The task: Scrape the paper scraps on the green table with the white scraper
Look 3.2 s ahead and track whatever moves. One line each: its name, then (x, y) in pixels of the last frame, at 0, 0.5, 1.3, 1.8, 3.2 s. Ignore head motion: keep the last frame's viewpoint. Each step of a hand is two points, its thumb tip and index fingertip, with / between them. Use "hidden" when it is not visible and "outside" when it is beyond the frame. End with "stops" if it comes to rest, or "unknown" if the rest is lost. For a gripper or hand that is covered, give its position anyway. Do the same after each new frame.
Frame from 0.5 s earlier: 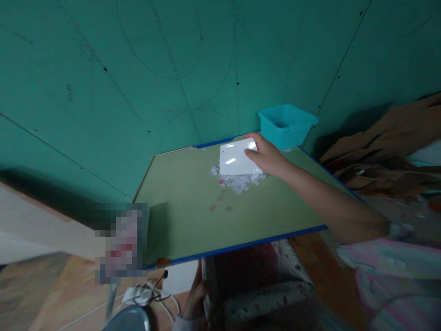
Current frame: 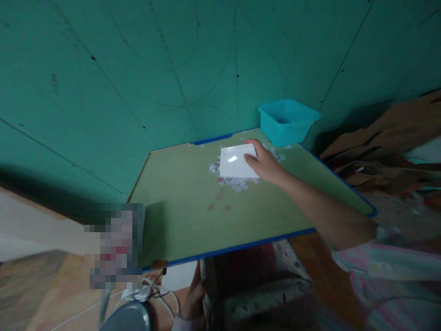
white plastic scraper: (238, 162) (234, 167) (237, 172) (236, 172) (234, 166)
right hand: (247, 156)/(244, 144) (242, 162)/(237, 150) stops

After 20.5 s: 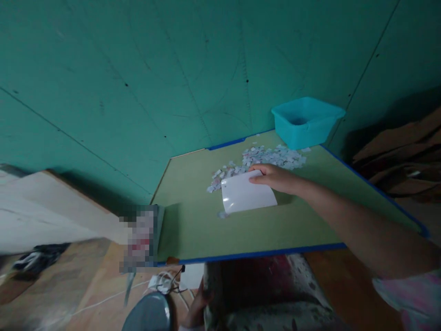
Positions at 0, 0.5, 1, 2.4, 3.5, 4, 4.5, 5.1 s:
white plastic scraper: (248, 192) (250, 204) (250, 202) (247, 211) (244, 210) (242, 223) (243, 232) (252, 162)
right hand: (249, 183)/(248, 182) (248, 189)/(249, 187) (248, 191)/(248, 188) (248, 197)/(249, 194) (249, 200)/(250, 198) (249, 212)/(250, 209) (250, 220)/(251, 216) (260, 151)/(261, 149)

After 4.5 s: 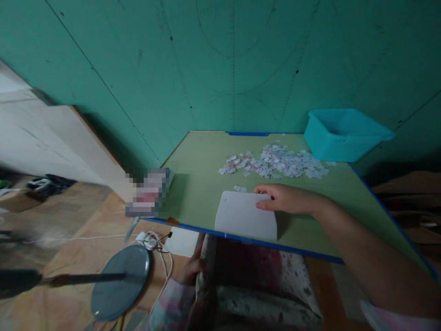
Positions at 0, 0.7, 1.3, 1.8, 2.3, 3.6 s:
white plastic scraper: (246, 216) (277, 154) (260, 187) (268, 187) (266, 189) (247, 208)
left hand: (207, 266)/(212, 238) (208, 266)/(215, 241) (210, 267)/(209, 251) (209, 268)/(206, 250) unknown
right hand: (258, 207)/(258, 204) (291, 145)/(290, 144) (262, 175)/(266, 175) (269, 175)/(268, 169) (267, 178)/(266, 170) (255, 200)/(254, 198)

